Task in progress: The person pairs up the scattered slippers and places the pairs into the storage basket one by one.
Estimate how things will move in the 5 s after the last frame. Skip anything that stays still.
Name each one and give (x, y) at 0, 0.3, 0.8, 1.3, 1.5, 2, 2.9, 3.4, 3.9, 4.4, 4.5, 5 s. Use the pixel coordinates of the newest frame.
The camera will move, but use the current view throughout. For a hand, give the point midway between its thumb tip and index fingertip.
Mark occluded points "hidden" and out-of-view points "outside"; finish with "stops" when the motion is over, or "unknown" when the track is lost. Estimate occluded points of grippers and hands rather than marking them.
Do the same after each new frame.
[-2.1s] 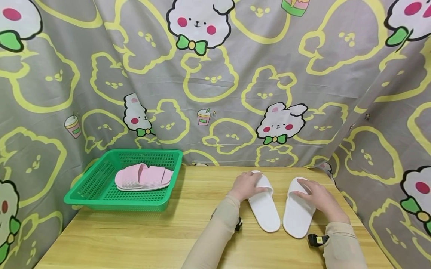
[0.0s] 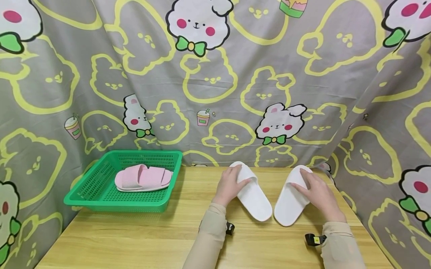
white slipper: (250, 192) (248, 190) (248, 189) (246, 187) (246, 186) (246, 185) (246, 182) (246, 180) (244, 178) (245, 177) stops
white slipper: (293, 197) (292, 193) (292, 191) (291, 190) (291, 189) (290, 188) (287, 185) (285, 184) stops
left hand: (247, 172) (243, 172) (240, 172) (238, 172) (237, 173) (237, 172) (235, 170) (235, 170) (233, 170) (234, 170) stops

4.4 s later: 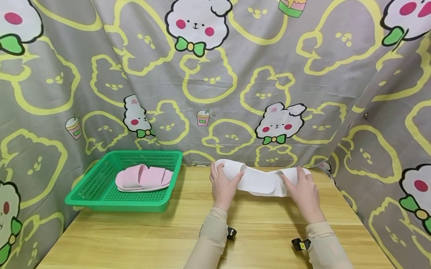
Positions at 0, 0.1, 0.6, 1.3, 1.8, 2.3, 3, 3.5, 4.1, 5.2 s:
white slipper: (244, 177) (245, 177) (247, 179) (251, 181) (254, 181) (256, 181) (257, 181) (259, 182) (260, 182) (263, 183)
left hand: (234, 170) (234, 170) (237, 171) (239, 171) (245, 172) (246, 179) (244, 179) (245, 180) (247, 181) (250, 183)

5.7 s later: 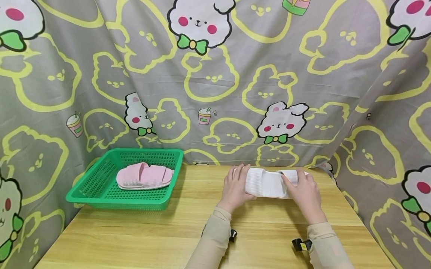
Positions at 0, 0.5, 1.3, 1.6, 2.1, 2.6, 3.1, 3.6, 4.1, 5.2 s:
white slipper: (284, 185) (284, 185) (283, 185) (282, 185) (282, 185) (282, 184) (282, 183) (281, 182) (279, 181) (278, 178)
right hand: (292, 175) (292, 175) (291, 175) (290, 174) (290, 175) (289, 175) (288, 176) (287, 175) (285, 173) (280, 180)

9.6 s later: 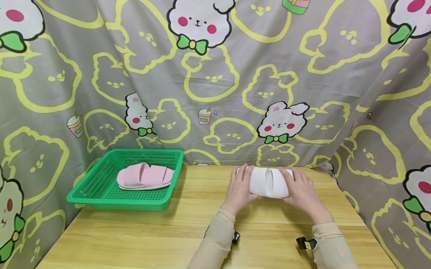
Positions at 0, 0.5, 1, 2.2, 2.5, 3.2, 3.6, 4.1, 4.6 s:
white slipper: (266, 182) (266, 182) (266, 183) (262, 180) (259, 178) (256, 175) (252, 173) (247, 170) (240, 165)
white slipper: (276, 183) (275, 183) (275, 183) (271, 181) (269, 178) (266, 176) (261, 174) (256, 170) (250, 165)
left hand: (257, 183) (257, 183) (258, 183) (253, 181) (250, 179) (247, 176) (243, 174) (237, 171) (231, 167)
right hand: (282, 186) (282, 186) (282, 186) (282, 182) (282, 181) (285, 177) (285, 176) (284, 177) (281, 178)

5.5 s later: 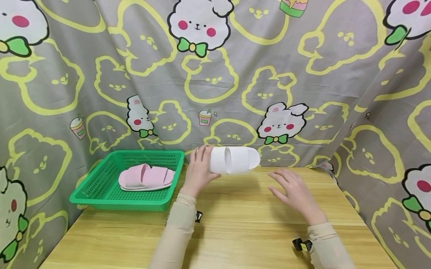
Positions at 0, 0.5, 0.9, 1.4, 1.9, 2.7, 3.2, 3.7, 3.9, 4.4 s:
white slipper: (227, 160) (219, 157) (213, 155) (206, 153) (199, 152) (181, 150) (173, 151) (170, 154) (168, 155) (159, 156)
white slipper: (236, 160) (229, 157) (222, 154) (216, 153) (208, 151) (190, 150) (182, 151) (180, 153) (177, 155) (168, 156)
left hand: (216, 162) (208, 159) (202, 157) (195, 155) (187, 153) (168, 152) (160, 153) (158, 156) (155, 157) (146, 158)
right hand: (270, 183) (264, 185) (259, 189) (252, 193) (245, 195) (227, 197) (217, 200) (203, 204) (199, 206) (187, 211)

